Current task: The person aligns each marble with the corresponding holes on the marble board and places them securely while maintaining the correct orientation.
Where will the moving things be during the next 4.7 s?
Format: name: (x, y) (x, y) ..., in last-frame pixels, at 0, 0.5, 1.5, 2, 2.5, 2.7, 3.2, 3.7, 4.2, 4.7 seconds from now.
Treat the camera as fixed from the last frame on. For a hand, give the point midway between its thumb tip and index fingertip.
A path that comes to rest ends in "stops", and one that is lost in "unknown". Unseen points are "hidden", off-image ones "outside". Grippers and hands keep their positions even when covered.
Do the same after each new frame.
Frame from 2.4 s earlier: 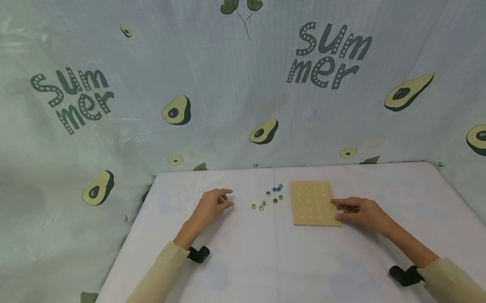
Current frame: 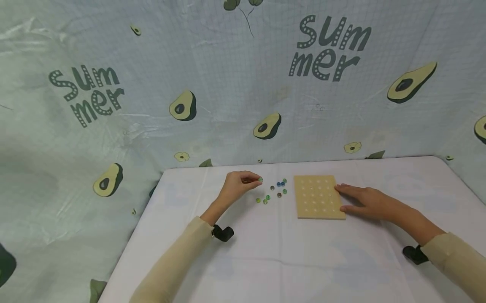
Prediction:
green glass marble: (260, 179) (279, 173) (299, 174) (303, 179) stops
left hand: (258, 182) (277, 175) (296, 174) (301, 179) (300, 180) (293, 176) (260, 177) (247, 192) (254, 199) (256, 201)

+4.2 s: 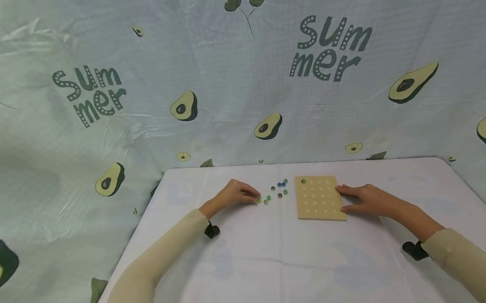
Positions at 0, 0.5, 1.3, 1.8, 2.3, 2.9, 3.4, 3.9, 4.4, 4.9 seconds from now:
yellow glass marble: (258, 200) (259, 200) (264, 183) (274, 173) (286, 169) (301, 169) (303, 170) (310, 175) (311, 178) (312, 180)
left hand: (255, 199) (256, 201) (261, 183) (271, 174) (282, 171) (298, 170) (301, 170) (306, 175) (309, 178) (310, 180)

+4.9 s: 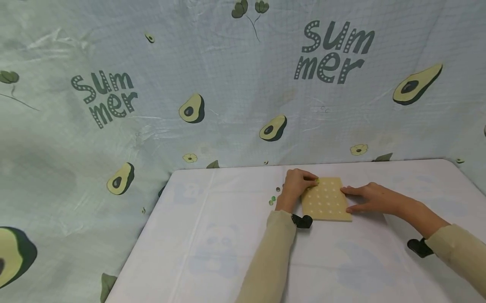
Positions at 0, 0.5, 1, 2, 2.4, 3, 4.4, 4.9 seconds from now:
green glass marble: (273, 199) (273, 199) (273, 199) (273, 199) (273, 199) (274, 198) (276, 178) (282, 177)
left hand: (315, 181) (314, 182) (289, 170) (265, 197) (270, 198) (271, 199) (273, 179) (279, 178)

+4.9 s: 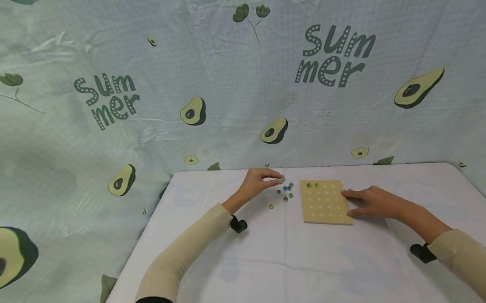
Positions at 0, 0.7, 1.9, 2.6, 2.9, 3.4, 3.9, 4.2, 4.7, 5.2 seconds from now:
green glass marble: (283, 179) (294, 176) (318, 180) (322, 182) (324, 184) stops
left hand: (280, 180) (290, 177) (315, 181) (318, 182) (321, 183) (324, 184) (320, 179) (306, 169) (277, 168) (267, 185)

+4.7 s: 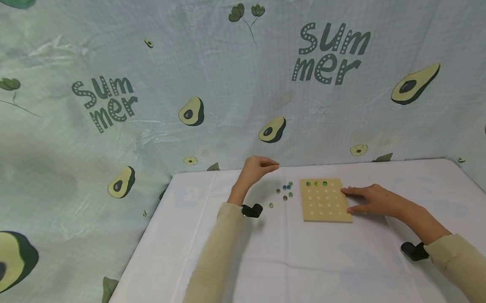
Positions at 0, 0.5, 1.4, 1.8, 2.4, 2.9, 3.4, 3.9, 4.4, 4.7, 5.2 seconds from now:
yellow-green glass marble: (271, 205) (271, 205) (271, 205) (273, 204) (272, 203) (271, 196) (270, 187) (278, 187) (287, 187) (290, 187) (298, 186)
left hand: (276, 166) (266, 184) (268, 206) (270, 205) (270, 203) (268, 198) (268, 188) (275, 187) (284, 188) (287, 188) (295, 187)

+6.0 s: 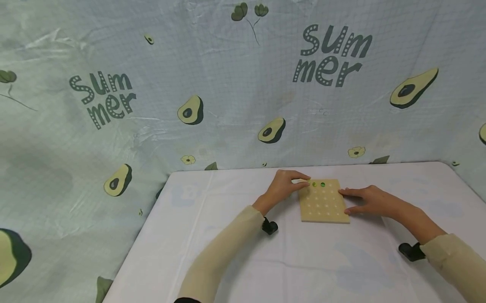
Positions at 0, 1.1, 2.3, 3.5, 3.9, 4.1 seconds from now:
yellow-green glass marble: (310, 181) (328, 180) (331, 184) stops
left hand: (306, 182) (325, 181) (328, 185) (270, 185) (271, 189) (272, 190)

